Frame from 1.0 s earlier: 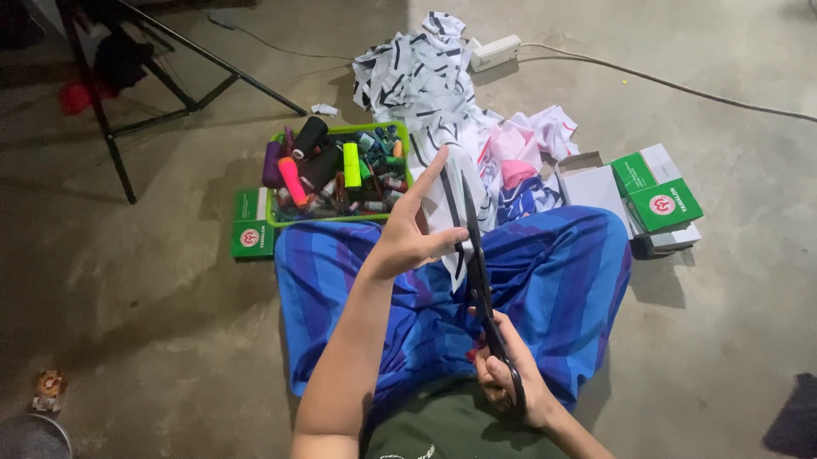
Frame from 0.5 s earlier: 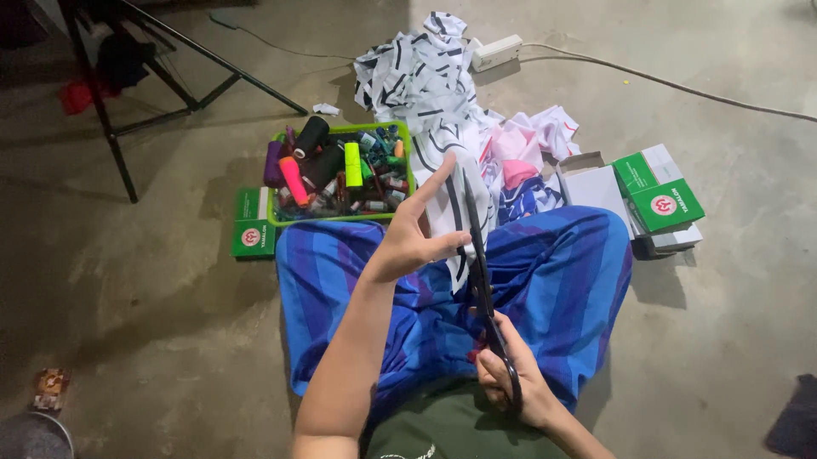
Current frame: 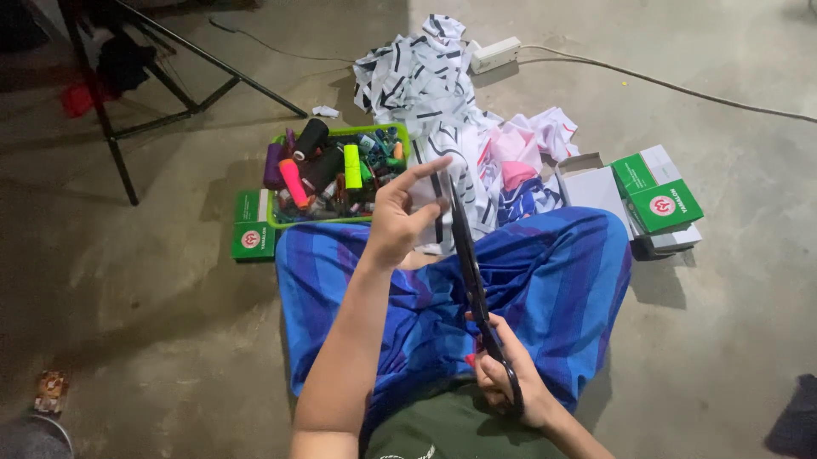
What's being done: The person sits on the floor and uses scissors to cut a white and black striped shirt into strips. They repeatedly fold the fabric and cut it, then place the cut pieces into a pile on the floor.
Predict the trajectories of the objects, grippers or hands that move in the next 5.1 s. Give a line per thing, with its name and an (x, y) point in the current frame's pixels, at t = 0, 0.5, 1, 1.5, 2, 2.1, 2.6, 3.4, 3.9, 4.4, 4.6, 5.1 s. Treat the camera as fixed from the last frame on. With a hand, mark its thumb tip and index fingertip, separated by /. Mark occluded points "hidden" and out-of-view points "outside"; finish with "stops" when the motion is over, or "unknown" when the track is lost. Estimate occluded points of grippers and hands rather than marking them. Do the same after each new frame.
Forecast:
white and black striped fabric: (437, 207) (451, 213) (451, 213) (442, 212) (447, 214) (449, 214) (447, 216) (439, 207) (446, 220) (441, 229) (438, 209) (442, 212)
left hand: (445, 202)/(452, 163) (467, 232)/(453, 150) (468, 236)/(455, 161) (450, 204)/(451, 165) (462, 235)/(445, 150) (466, 236)/(447, 151) (465, 238)/(450, 157) (452, 225)/(438, 151) (466, 243)/(448, 158) (443, 201)/(452, 168) (442, 204)/(440, 156) (457, 234)/(437, 148)

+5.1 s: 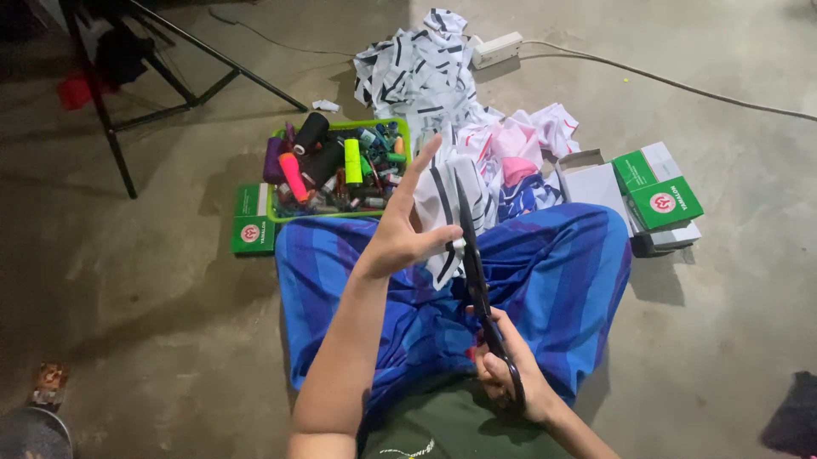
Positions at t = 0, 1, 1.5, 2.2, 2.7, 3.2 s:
white and black striped fabric: (444, 207) (436, 203) (441, 207) (442, 207) (439, 206) (420, 227)
left hand: (459, 229)/(439, 142) (443, 199)/(439, 147) (451, 224)/(433, 144) (452, 226)/(434, 145) (446, 217)/(437, 152) (390, 194)/(395, 186)
right hand: (485, 358)/(471, 314) (474, 355)/(464, 317) (479, 358)/(463, 314) (478, 349)/(464, 312) (471, 349)/(464, 315) (488, 339)/(486, 299)

